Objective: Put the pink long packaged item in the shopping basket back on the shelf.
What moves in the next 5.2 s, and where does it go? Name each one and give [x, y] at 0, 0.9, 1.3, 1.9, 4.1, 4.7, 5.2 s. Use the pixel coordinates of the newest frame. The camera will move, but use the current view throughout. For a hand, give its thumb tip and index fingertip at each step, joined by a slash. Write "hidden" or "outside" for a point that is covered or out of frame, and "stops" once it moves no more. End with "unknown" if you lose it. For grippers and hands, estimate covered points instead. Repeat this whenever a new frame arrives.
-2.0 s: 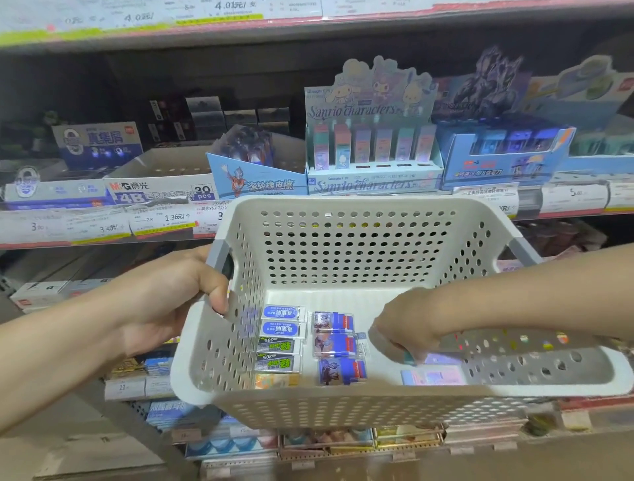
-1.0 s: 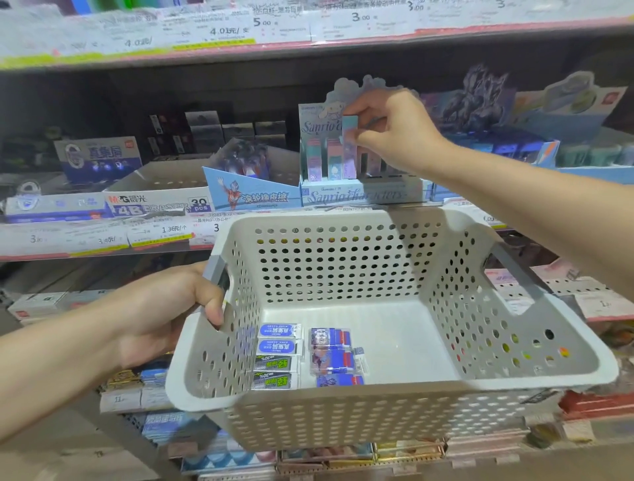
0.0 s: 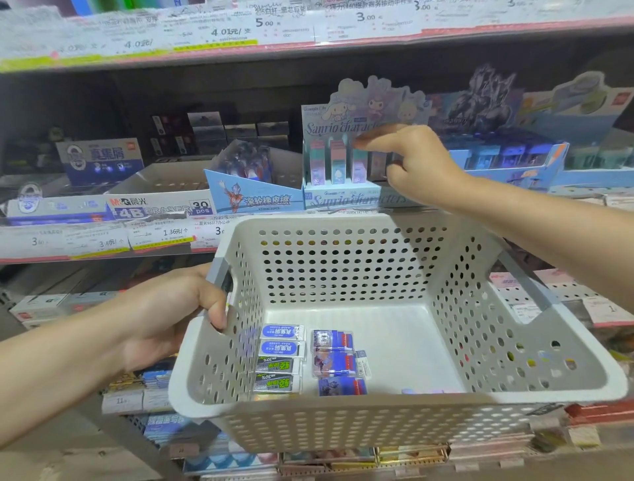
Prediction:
white perforated plastic basket: [380, 329] [384, 331] [390, 337] [388, 338] [395, 329] stops
long pink packaged eraser: [424, 392] [424, 392] [432, 389] [443, 386] [384, 158] [381, 163] [381, 163]
left hand: [222, 329]/[255, 299] [234, 330]/[268, 293] [237, 337]/[276, 300] [228, 343]/[284, 301] [234, 332]/[277, 301] [238, 327]/[270, 298] [239, 335]/[275, 298]
right hand: [401, 158]/[359, 139] [419, 368]/[411, 372] unknown

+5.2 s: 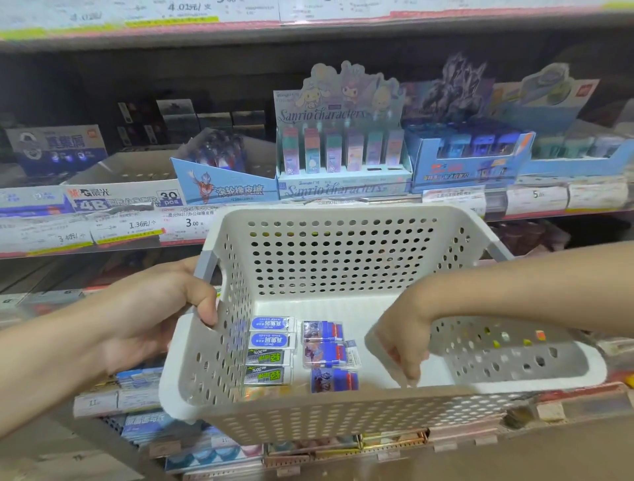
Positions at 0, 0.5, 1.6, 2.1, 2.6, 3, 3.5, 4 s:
long pink and blue packaged eraser: hidden hidden [377, 249] [373, 138] [376, 140] [377, 146] stops
left hand: [209, 328]/[249, 290] [215, 331]/[262, 293] [189, 346]/[257, 284] unknown

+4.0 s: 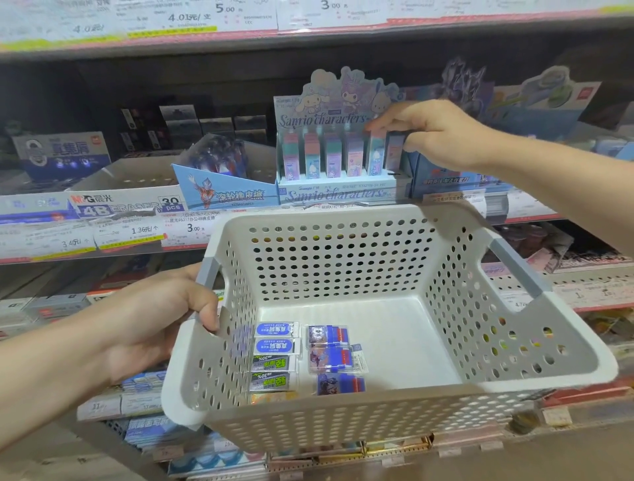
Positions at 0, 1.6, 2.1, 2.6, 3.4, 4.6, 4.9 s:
white perforated plastic basket: [371, 325] [382, 326] [385, 330] [378, 328] [375, 327] [379, 326] [383, 326]
long pastel purple packaged eraser: hidden hidden hidden [430, 393] [401, 158] stops
left hand: [212, 330]/[258, 290] [221, 341]/[273, 299] [234, 337]/[274, 295] [223, 342]/[272, 303] [217, 341]/[268, 299] [224, 345]/[268, 299] [230, 346]/[277, 301]
right hand: [413, 144]/[369, 135] [416, 375]/[414, 374] unknown

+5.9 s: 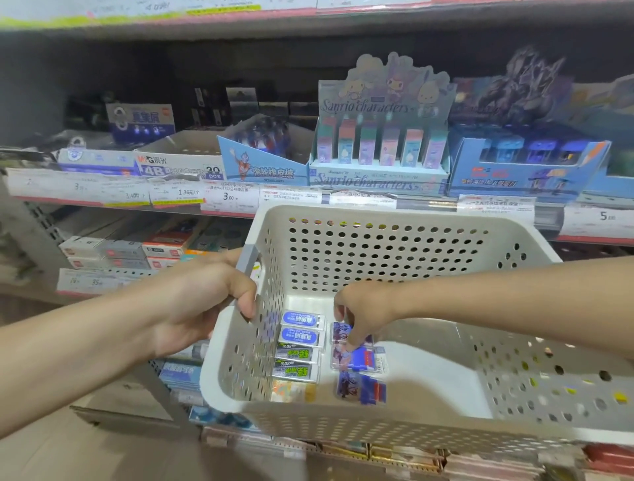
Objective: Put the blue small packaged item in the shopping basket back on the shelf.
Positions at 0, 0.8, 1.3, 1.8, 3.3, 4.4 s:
white perforated plastic basket: [414, 327] [326, 337] [239, 358] [251, 362] [280, 321] [260, 304]
small blue and red packaged eraser: [351, 332] [300, 354] [273, 353] [243, 352] [284, 145] hidden
left hand: [243, 322]/[294, 284] [154, 318]/[217, 290] [82, 312]/[157, 300] [91, 314]/[154, 302] [115, 296]/[169, 285] [101, 291]/[173, 258]
right hand: [345, 346]/[345, 319] [284, 370]/[300, 346] unknown

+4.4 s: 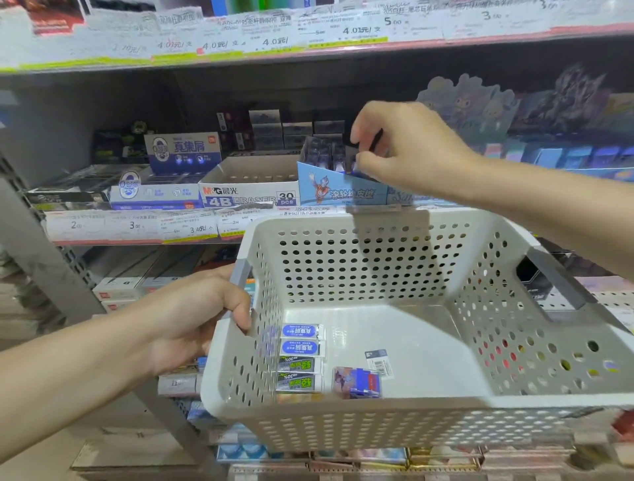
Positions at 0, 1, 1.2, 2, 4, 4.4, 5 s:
small blue and red packaged eraser: [357, 382] [347, 389] [345, 386] [390, 157] [375, 169] stops
left hand: [240, 336]/[294, 292] [246, 335]/[285, 295] [247, 332]/[286, 295] [242, 335]/[273, 314] [251, 335]/[289, 293] stops
right hand: [360, 155]/[350, 144] [361, 398]/[361, 380] [364, 393]/[364, 379] [388, 132]/[378, 141] [370, 326]/[375, 313] unknown

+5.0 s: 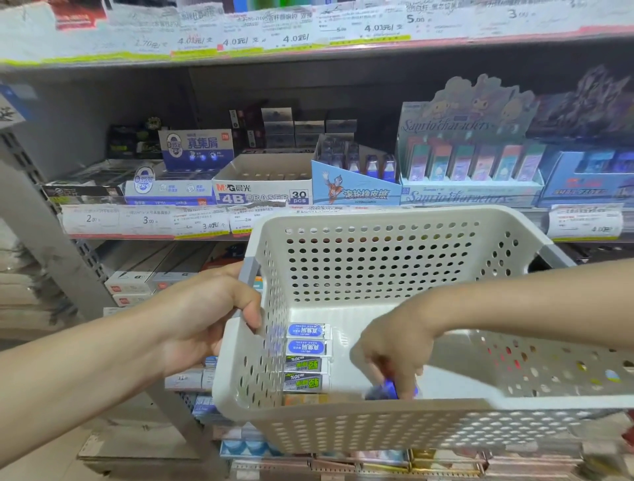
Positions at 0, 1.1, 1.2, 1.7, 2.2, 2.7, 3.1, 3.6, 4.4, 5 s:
white perforated plastic basket: [414, 327] [415, 323] [415, 323] [411, 324] [409, 323] [407, 320] [406, 320] [394, 323] [331, 356] [329, 344]
small blue and red packaged eraser: [390, 392] [377, 119] [374, 127] [371, 149] [372, 153] [372, 155] [372, 155] [373, 153] hidden hidden
pair of blue and white erasers: [307, 338] [307, 338] [307, 338] [307, 338] [307, 338] [307, 338] [307, 338] [307, 338] [307, 338] [240, 349]
left hand: [252, 328]/[299, 289] [252, 321]/[289, 285] [255, 321]/[288, 282] [249, 323]/[283, 281] [247, 318]/[283, 284] [246, 317]/[280, 285] [243, 324]/[269, 308] [221, 329]/[275, 282] [157, 346]/[213, 307] [145, 357]/[205, 313]
right hand: [390, 391]/[382, 382] [368, 136]/[372, 114] [368, 139]/[370, 125] [369, 157]/[367, 158] [372, 156]/[364, 156] [370, 153]/[361, 157] [367, 150]/[363, 149] [364, 131]/[362, 141] [259, 364]/[241, 322] [271, 364]/[262, 337]

